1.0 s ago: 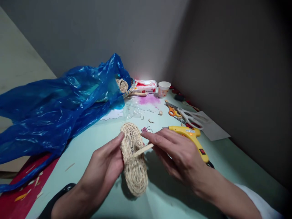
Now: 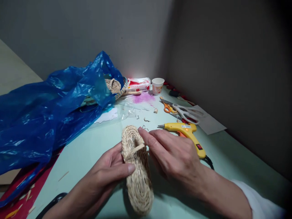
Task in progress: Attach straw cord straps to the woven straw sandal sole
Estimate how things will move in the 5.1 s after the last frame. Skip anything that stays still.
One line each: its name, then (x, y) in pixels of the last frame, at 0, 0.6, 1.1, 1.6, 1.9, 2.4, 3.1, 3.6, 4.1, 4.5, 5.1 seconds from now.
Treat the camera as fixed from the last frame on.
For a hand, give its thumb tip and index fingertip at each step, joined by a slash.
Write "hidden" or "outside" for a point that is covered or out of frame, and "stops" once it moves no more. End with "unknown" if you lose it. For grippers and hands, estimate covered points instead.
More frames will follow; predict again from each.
woven straw sandal sole: (137, 170) (133, 158) (131, 159) stops
straw cord strap: (136, 150) (127, 144) (130, 141) (126, 142) (129, 141) (130, 140) (129, 141) (130, 138) (128, 143) (130, 143) (131, 142)
left hand: (137, 165)/(141, 133) (133, 151)/(126, 127) (130, 143)/(128, 129) (131, 147)/(131, 133) (130, 147)/(132, 136) (132, 149)/(133, 135) (132, 150)/(133, 135) (132, 150)/(132, 133) (133, 152)/(133, 134) (132, 151)/(133, 135) (133, 151)/(134, 137)
right hand: (152, 144)/(141, 131) (147, 149)/(132, 135) (148, 133)/(141, 125) (142, 145)/(131, 143) (144, 134)/(138, 133) (146, 129)/(142, 131) (142, 140)/(133, 134) (143, 135)/(138, 129) (139, 144)/(131, 144) (144, 135)/(139, 128) (145, 135)/(138, 135)

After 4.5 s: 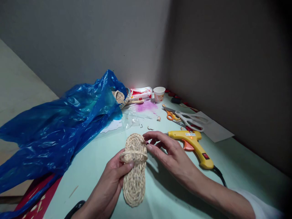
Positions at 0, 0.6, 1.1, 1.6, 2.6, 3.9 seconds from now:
straw cord strap: (134, 153) (135, 152) (134, 152) (133, 150) (130, 148) (129, 150)
left hand: (137, 161)/(137, 145) (137, 161)/(138, 146) (138, 163)/(138, 148) (135, 157)/(131, 144) (124, 152)/(126, 152) (127, 158)/(123, 163)
right hand: (148, 145)/(143, 138) (148, 145)/(142, 145) (146, 149)/(140, 139) (145, 155)/(142, 159) (143, 157)/(142, 158) (144, 157)/(134, 152)

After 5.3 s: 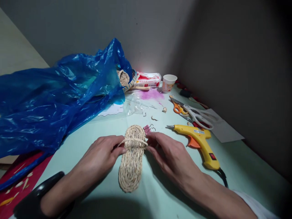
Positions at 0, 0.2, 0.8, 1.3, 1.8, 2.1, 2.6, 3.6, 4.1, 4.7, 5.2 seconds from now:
left hand: (125, 147)/(118, 154) (127, 146)/(119, 154) (127, 146)/(120, 154) (126, 146)/(119, 154) (126, 146)/(120, 153) (124, 147)/(120, 153) (125, 146)/(122, 153) (125, 147)/(123, 154) (125, 146)/(120, 153) (129, 146)/(128, 151) (124, 150)/(122, 158)
right hand: (149, 147)/(145, 144) (147, 148)/(145, 151) (147, 151)/(147, 156) (152, 158)/(146, 159) (149, 171)/(138, 161) (154, 178)/(138, 161) (149, 167)/(139, 162) (169, 143)/(172, 156) (165, 143)/(173, 155) (234, 130)/(240, 152) (235, 115)/(225, 115)

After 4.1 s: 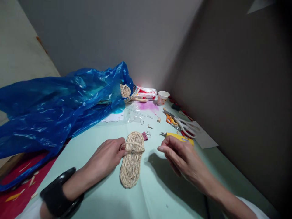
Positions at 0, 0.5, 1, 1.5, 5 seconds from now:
straw cord strap: (134, 144) (139, 142) (138, 140) (140, 142) (141, 146)
large white-handled scissors: (182, 125) (182, 125) (182, 125) (182, 125) (150, 189)
left hand: (126, 149)/(122, 154) (132, 146)/(130, 151) (129, 148)/(125, 157) (129, 147)/(123, 158) (123, 166)/(120, 165)
right hand: (159, 144)/(165, 155) (204, 136)/(209, 152) (210, 127)/(203, 127) (184, 128)/(185, 128) outside/(157, 201)

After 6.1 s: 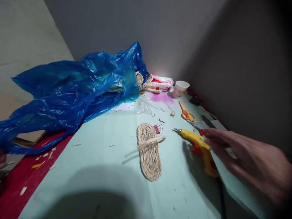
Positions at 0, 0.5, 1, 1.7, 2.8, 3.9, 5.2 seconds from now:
straw cord strap: (151, 141) (151, 139) (154, 140) (150, 136) (150, 138) (146, 137) (145, 130)
right hand: (204, 145)/(196, 135) (169, 140)/(162, 140) (164, 142)/(162, 146) (162, 143)/(158, 146) (161, 143)/(158, 143) (161, 147)/(152, 138) (158, 144)/(150, 134)

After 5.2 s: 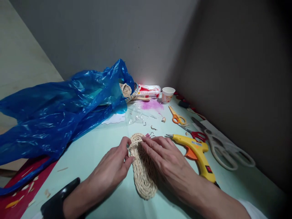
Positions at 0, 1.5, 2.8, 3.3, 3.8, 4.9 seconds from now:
straw cord strap: (135, 141) (140, 144) (141, 146) (142, 144) (143, 145) (143, 151)
left hand: (133, 155)/(133, 148) (134, 155)/(134, 158) (135, 154)/(132, 160) (136, 154)/(132, 162) (138, 156)/(135, 161) (129, 159)/(135, 157)
right hand: (150, 155)/(141, 145) (164, 156)/(151, 147) (168, 149)/(157, 142) (163, 154)/(153, 149) (146, 176)/(137, 174) (145, 180)/(136, 166)

